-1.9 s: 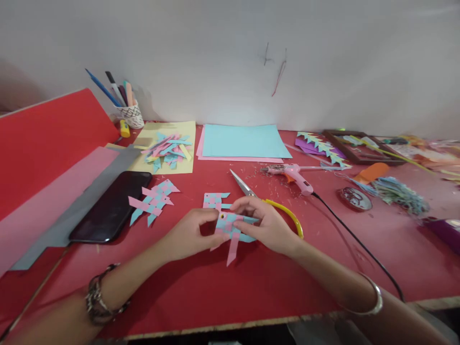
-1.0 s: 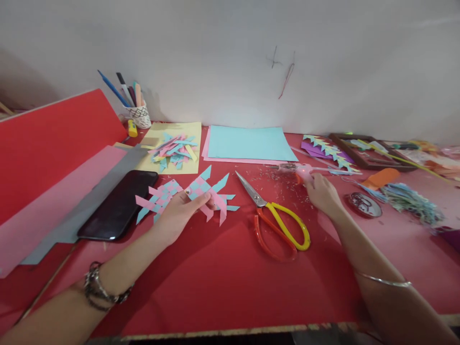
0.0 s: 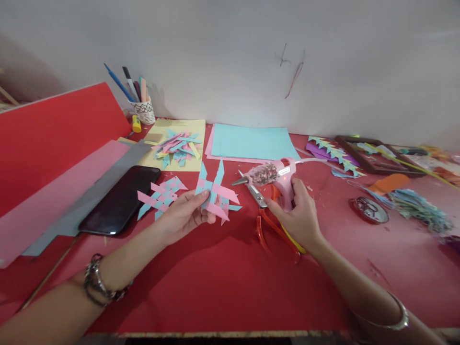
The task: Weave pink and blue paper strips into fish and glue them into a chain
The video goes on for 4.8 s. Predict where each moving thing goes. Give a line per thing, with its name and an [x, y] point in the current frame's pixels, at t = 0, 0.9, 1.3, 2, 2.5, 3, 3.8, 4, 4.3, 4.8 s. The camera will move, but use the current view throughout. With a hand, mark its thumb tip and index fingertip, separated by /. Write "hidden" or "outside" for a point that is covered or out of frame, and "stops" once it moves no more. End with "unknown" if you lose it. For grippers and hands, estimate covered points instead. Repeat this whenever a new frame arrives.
pink and blue woven paper fish with gold eye: [210, 192] [211, 199] [212, 200] [212, 200] [212, 201] [212, 201] [213, 201] [207, 193] stops
pink hot glue gun: [280, 174] [283, 182] [283, 181] [285, 181] [287, 179] [291, 178] [298, 176] [293, 177] [283, 182] [281, 181]
left hand: [214, 192]/[211, 205] [217, 201]/[212, 218] [221, 202]/[210, 219] [218, 201]/[210, 219] [218, 202]/[211, 223] [218, 204]/[212, 223] [220, 203]/[212, 220] [215, 197]/[210, 208] [217, 200]/[209, 218] [216, 201]/[209, 219]
right hand: [268, 196]/[289, 198] [268, 199]/[286, 200] [269, 199]/[285, 200] [270, 199]/[286, 196] [271, 197]/[287, 196] [273, 197]/[288, 195] [273, 195]/[291, 186] [269, 197]/[291, 193] [266, 201]/[287, 198] [270, 201]/[281, 193]

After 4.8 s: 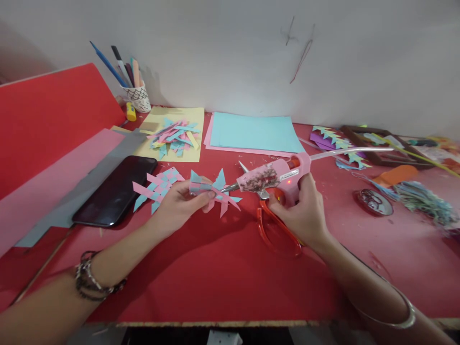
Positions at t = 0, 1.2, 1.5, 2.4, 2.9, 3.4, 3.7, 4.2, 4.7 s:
pink and blue woven paper fish with gold eye: [204, 187] [201, 184] [198, 182] [190, 175] [185, 171] [181, 166] [178, 165] [192, 172] [211, 190]
small pink and blue woven paper fish: [222, 199] [222, 199] [222, 199] [222, 199] [222, 199] [222, 199] [213, 198] [230, 201] [234, 206]
pink hot glue gun: [285, 172] [285, 171] [286, 171] [296, 160] [316, 167] [314, 171] stops
left hand: [215, 193]/[207, 211] [209, 192]/[200, 204] [208, 188]/[207, 195] [201, 181]/[198, 190] [196, 175]/[190, 184] [191, 171]/[184, 182] [191, 168]/[181, 182] [203, 177]/[194, 186] [217, 197]/[212, 207]
right hand: [272, 193]/[284, 184] [275, 193]/[289, 188] [275, 192]/[285, 185] [285, 182]/[298, 177] [305, 179]/[314, 180] [237, 197]/[241, 190] [218, 204]/[216, 191] [235, 207]/[228, 186] [243, 207]/[234, 198]

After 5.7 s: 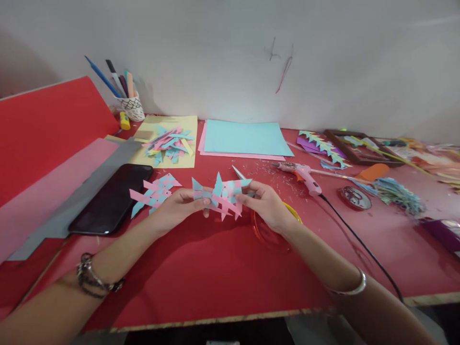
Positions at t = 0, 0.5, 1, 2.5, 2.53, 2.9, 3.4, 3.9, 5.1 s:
pink and blue woven paper fish with gold eye: [208, 195] [202, 189] [202, 194] [201, 197] [201, 197] [201, 197] [201, 197] [201, 198] [198, 187]
small pink and blue woven paper fish: [232, 192] [239, 193] [235, 199] [230, 201] [230, 201] [231, 202] [230, 202] [231, 202] [227, 197]
left hand: [211, 201]/[205, 217] [204, 193]/[196, 203] [208, 197]/[201, 208] [211, 200]/[197, 209] [211, 201]/[197, 209] [211, 202]/[200, 210] [212, 203]/[201, 210] [213, 203]/[198, 211] [210, 192]/[205, 199]
right hand: [233, 197]/[234, 192] [243, 191]/[246, 187] [240, 197]/[241, 195] [231, 199]/[232, 202] [230, 199]/[233, 204] [229, 200]/[240, 209] [230, 201]/[237, 207] [230, 203]/[235, 207] [230, 201]/[232, 200]

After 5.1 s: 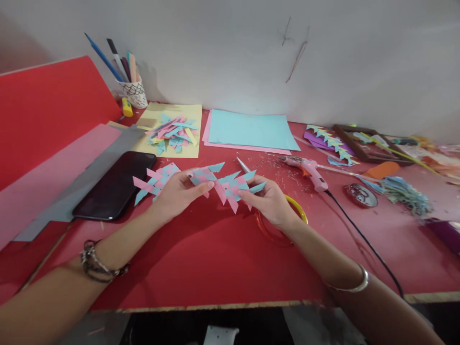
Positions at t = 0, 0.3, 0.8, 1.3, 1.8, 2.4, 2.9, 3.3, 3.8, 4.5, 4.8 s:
pink and blue woven paper fish with gold eye: [203, 177] [202, 177] [214, 177] [215, 178] [229, 165] [232, 168] [231, 169] [230, 173] [231, 175] [238, 182] [237, 183]
small pink and blue woven paper fish: [233, 188] [231, 190] [216, 207] [218, 209] [225, 196] [224, 195] [224, 198] [223, 198] [223, 202] [227, 212] [227, 212]
left hand: [215, 183]/[210, 189] [215, 184]/[201, 197] [216, 186]/[205, 198] [215, 185]/[200, 198] [217, 193]/[205, 201] [214, 190]/[203, 201] [218, 192]/[211, 200] [217, 191]/[211, 201] [218, 194]/[210, 204] [222, 201]/[214, 210] [223, 201]/[215, 211]
right hand: [236, 192]/[237, 192] [236, 192]/[236, 192] [232, 202]/[233, 202] [229, 204]/[232, 213] [236, 193]/[242, 203] [234, 195]/[234, 198] stops

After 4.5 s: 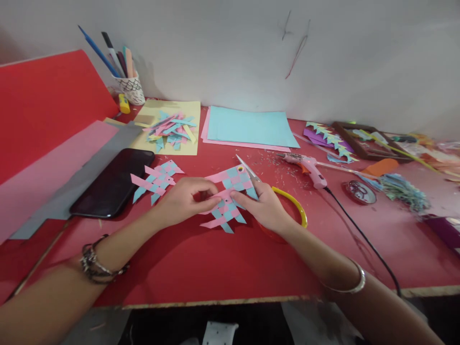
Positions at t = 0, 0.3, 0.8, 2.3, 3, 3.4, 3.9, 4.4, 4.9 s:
small pink and blue woven paper fish: [226, 209] [226, 209] [226, 201] [219, 204] [219, 206] [219, 207] [219, 205] [219, 202] [216, 197]
left hand: [221, 198]/[213, 207] [222, 198]/[214, 208] [222, 197]/[212, 204] [222, 197]/[212, 203] [224, 199]/[211, 204] [224, 200]/[211, 205] [222, 193]/[214, 203] [220, 188]/[209, 201] [215, 180]/[203, 196]
right hand: [231, 193]/[229, 196] [231, 193]/[230, 197] [234, 187]/[234, 191] [229, 193]/[227, 194] [228, 196]/[230, 202] [228, 196]/[231, 204] [227, 195]/[234, 205] stops

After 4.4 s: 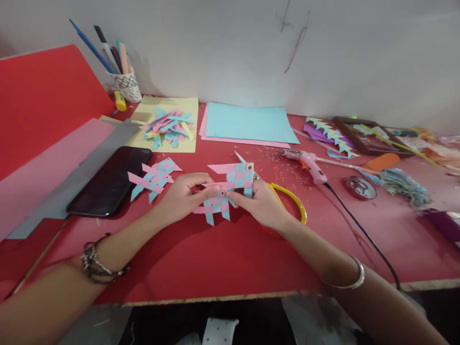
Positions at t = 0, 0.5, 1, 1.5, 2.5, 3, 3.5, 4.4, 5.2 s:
pink and blue woven paper fish with gold eye: [240, 176] [238, 173] [234, 165] [232, 164] [215, 164] [193, 150] [186, 149] [189, 151] [198, 162]
small pink and blue woven paper fish: [218, 199] [215, 194] [215, 192] [223, 196] [221, 195] [212, 173] [210, 172] [206, 159] [210, 165]
pink hot glue gun: [306, 158] [306, 158] [306, 158] [306, 158] [306, 158] [306, 158] [306, 158] [305, 136] [303, 171]
left hand: [218, 185]/[207, 199] [214, 177]/[202, 193] [210, 174]/[202, 190] [218, 186]/[206, 197] [224, 199]/[209, 208] [215, 181]/[196, 196] [215, 177]/[198, 198] [201, 164]/[200, 175] [206, 169]/[203, 178]
right hand: [224, 192]/[232, 204] [226, 192]/[234, 202] [225, 197]/[224, 197] [231, 191]/[234, 194] [226, 192]/[231, 198] [254, 166]/[257, 167] [321, 153]/[324, 166] [290, 164]/[305, 170] [270, 185]/[281, 192]

